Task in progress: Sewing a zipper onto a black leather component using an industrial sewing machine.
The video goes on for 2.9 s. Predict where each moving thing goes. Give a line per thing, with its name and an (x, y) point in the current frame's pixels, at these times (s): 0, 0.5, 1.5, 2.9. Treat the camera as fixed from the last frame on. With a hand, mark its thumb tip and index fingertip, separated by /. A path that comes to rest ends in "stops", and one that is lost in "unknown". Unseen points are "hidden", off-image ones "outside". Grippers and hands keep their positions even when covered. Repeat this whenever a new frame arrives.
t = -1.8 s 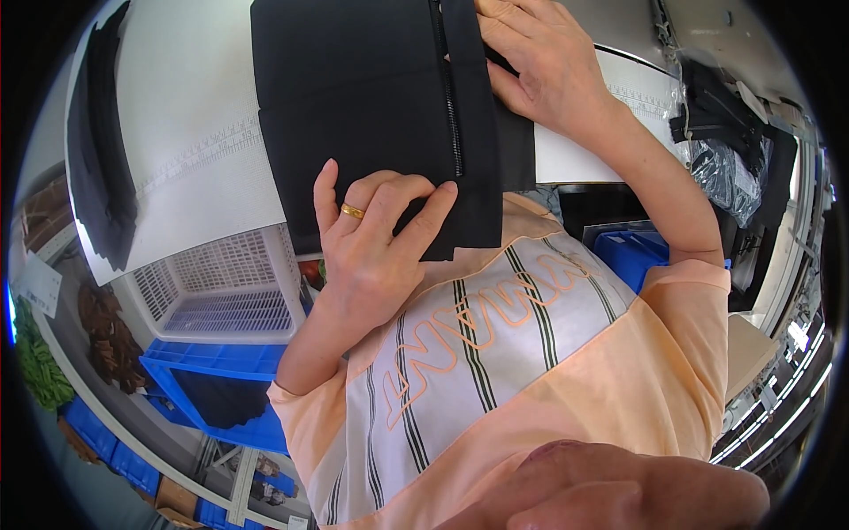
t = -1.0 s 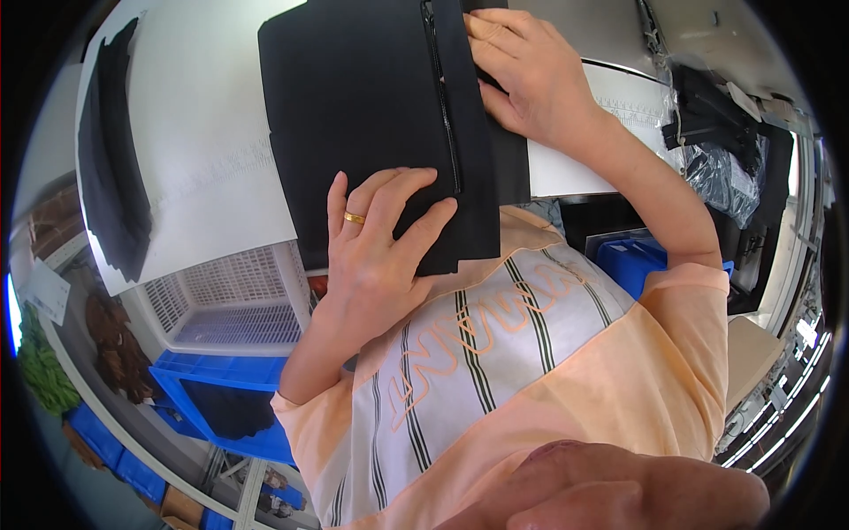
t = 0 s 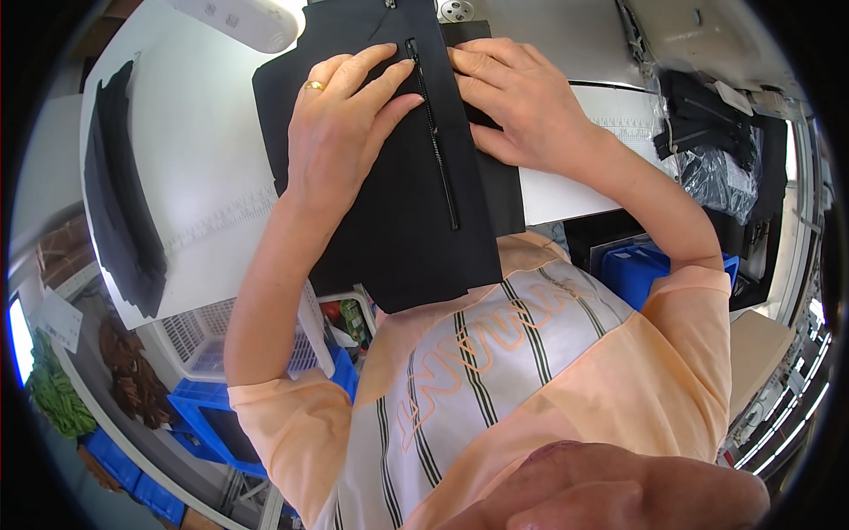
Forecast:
black leather panel with zipper: (395, 151) (397, 146) (396, 144) (388, 114)
left hand: (410, 96)/(405, 64) (415, 100)/(406, 63) (419, 101)/(406, 63) (414, 67)/(396, 30)
right hand: (464, 118)/(439, 78) (464, 118)/(445, 75) (445, 91)/(431, 33) outside

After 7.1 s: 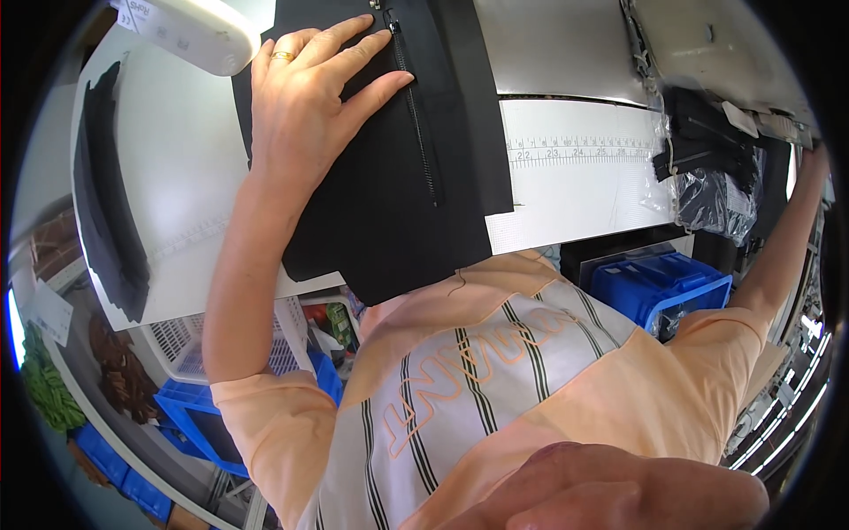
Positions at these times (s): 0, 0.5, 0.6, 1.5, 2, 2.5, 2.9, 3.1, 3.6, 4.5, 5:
left hand: (389, 77)/(377, 33) (386, 80)/(374, 35) (393, 78)/(381, 32) (405, 88)/(378, 38) (404, 83)/(380, 31) (402, 84)/(376, 34) (401, 84)/(381, 37) (384, 71)/(378, 38) (400, 91)/(386, 44) (402, 96)/(386, 47) (411, 108)/(386, 48)

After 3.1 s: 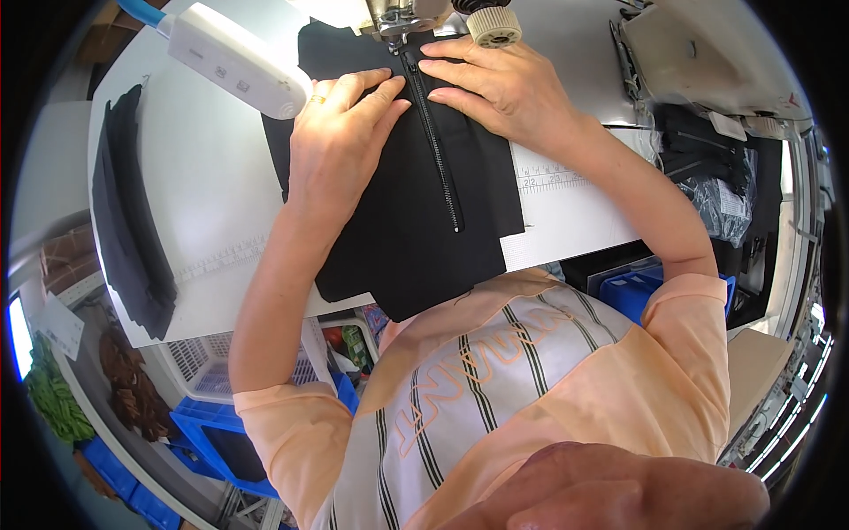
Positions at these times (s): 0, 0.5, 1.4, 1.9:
left hand: (404, 108)/(398, 78) (418, 126)/(405, 83) (420, 131)/(405, 86) (428, 142)/(405, 87)

